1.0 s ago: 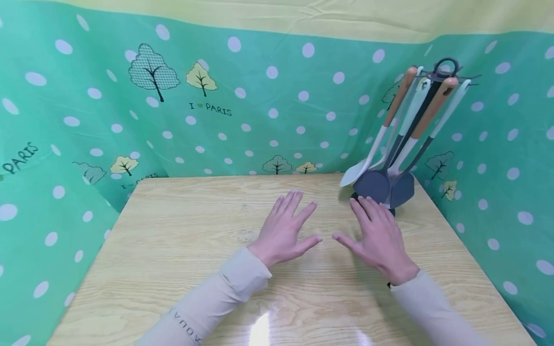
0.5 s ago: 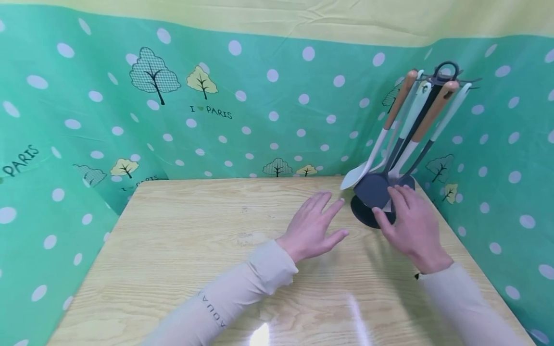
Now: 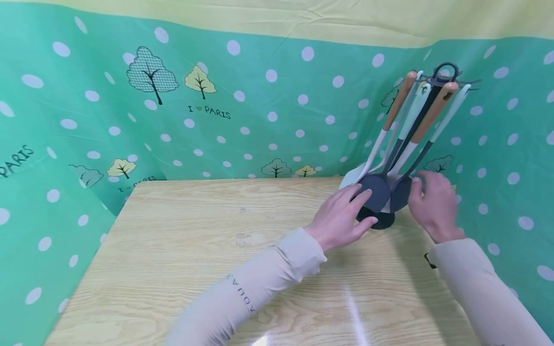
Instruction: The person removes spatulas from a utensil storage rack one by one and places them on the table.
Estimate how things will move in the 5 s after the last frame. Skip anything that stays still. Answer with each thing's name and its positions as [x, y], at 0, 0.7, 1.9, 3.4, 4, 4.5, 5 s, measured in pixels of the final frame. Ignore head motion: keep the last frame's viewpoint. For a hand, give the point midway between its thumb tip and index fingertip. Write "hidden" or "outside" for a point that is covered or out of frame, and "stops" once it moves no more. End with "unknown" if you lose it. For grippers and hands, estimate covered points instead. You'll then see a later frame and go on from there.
black utensil rack: [408, 148] [405, 147] [403, 147] [397, 154] [391, 157] [387, 158] [385, 160]
black spatula with mint handle: [428, 147] [427, 147] [419, 148] [410, 156] [404, 160] [400, 162] [395, 165]
white spatula with wooden handle: [411, 147] [410, 147] [404, 149] [394, 156] [387, 159] [383, 161] [379, 162]
left hand: [373, 206] [384, 188] [383, 166] [372, 173] [365, 174] [360, 176] [358, 176]
right hand: [418, 176] [408, 160] [394, 161] [387, 168] [383, 172] [379, 175] [375, 177]

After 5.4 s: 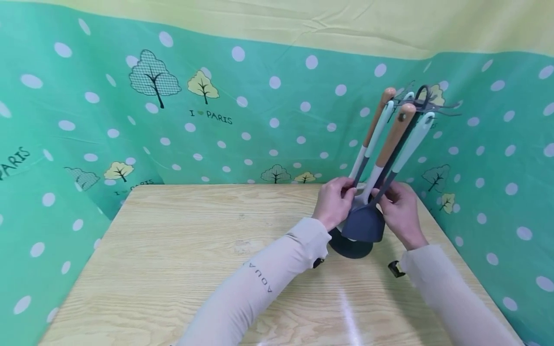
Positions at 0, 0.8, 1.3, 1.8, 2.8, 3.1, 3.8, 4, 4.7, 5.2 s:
black utensil rack: [383, 171] [372, 172] [364, 171] [356, 172] [342, 172] stops
black spatula with mint handle: [390, 177] [376, 178] [366, 178] [356, 179] [336, 179] stops
white spatula with wooden handle: [375, 173] [363, 173] [353, 174] [346, 173] [328, 173] stops
left hand: [355, 185] [345, 186] [337, 185] [330, 185] [317, 183] [316, 183] [314, 181] [315, 182] [329, 193] [330, 193]
right hand: [372, 189] [363, 188] [354, 188] [347, 188] [334, 190] stops

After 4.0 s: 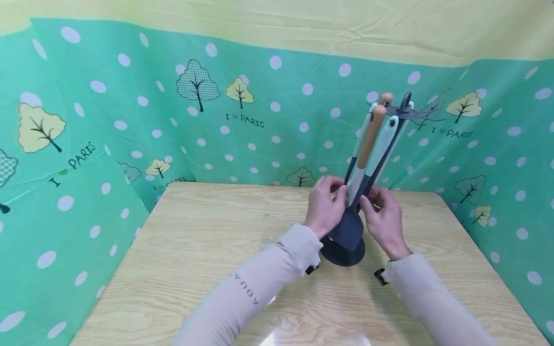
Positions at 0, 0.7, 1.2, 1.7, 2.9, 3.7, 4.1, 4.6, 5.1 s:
black spatula with mint handle: [364, 183] [365, 182] [364, 182] [365, 182] [356, 191] [333, 208] [322, 214] [306, 222] [289, 222]
left hand: [344, 185] [358, 196] [359, 196] [359, 196] [352, 207] [328, 225] [318, 231] [301, 238] [285, 239]

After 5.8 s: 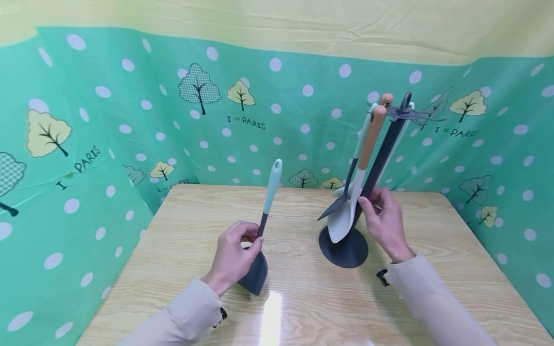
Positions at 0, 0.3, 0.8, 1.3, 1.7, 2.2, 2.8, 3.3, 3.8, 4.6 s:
black spatula with mint handle: [263, 221] [252, 221] [233, 224] [212, 227] [197, 227] [182, 228] [170, 230] [163, 233] [163, 235] [159, 241]
left hand: [258, 238] [247, 238] [227, 241] [206, 243] [189, 242] [173, 242] [160, 245] [153, 247] [152, 249] [144, 256]

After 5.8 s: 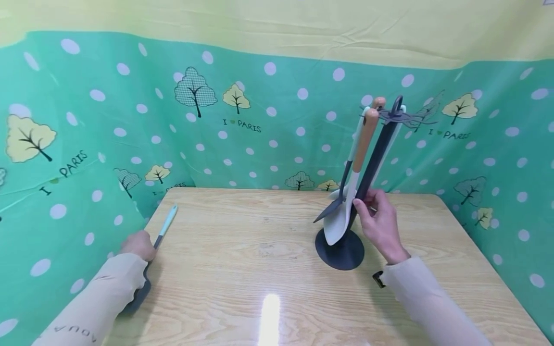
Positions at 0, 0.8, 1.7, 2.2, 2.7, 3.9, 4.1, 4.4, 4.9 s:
left hand: [140, 253] [141, 252] [204, 234] [239, 237] [263, 235] [329, 203] [338, 198] [347, 191] [353, 194]

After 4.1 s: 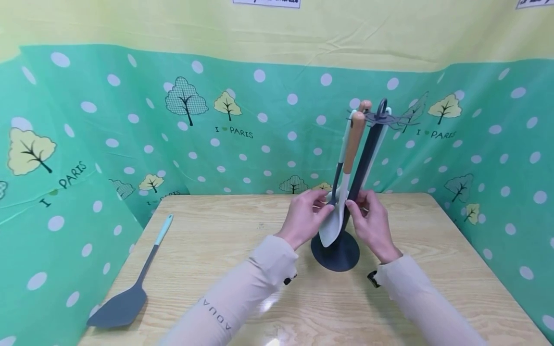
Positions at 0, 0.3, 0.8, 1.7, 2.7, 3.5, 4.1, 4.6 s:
white spatula with wooden handle: [345, 182] [345, 181] [345, 182] [344, 187] [337, 185] [312, 198] [286, 211] [266, 222]
left hand: [330, 200] [338, 193] [344, 196] [346, 204] [339, 204] [313, 217] [288, 229] [266, 239]

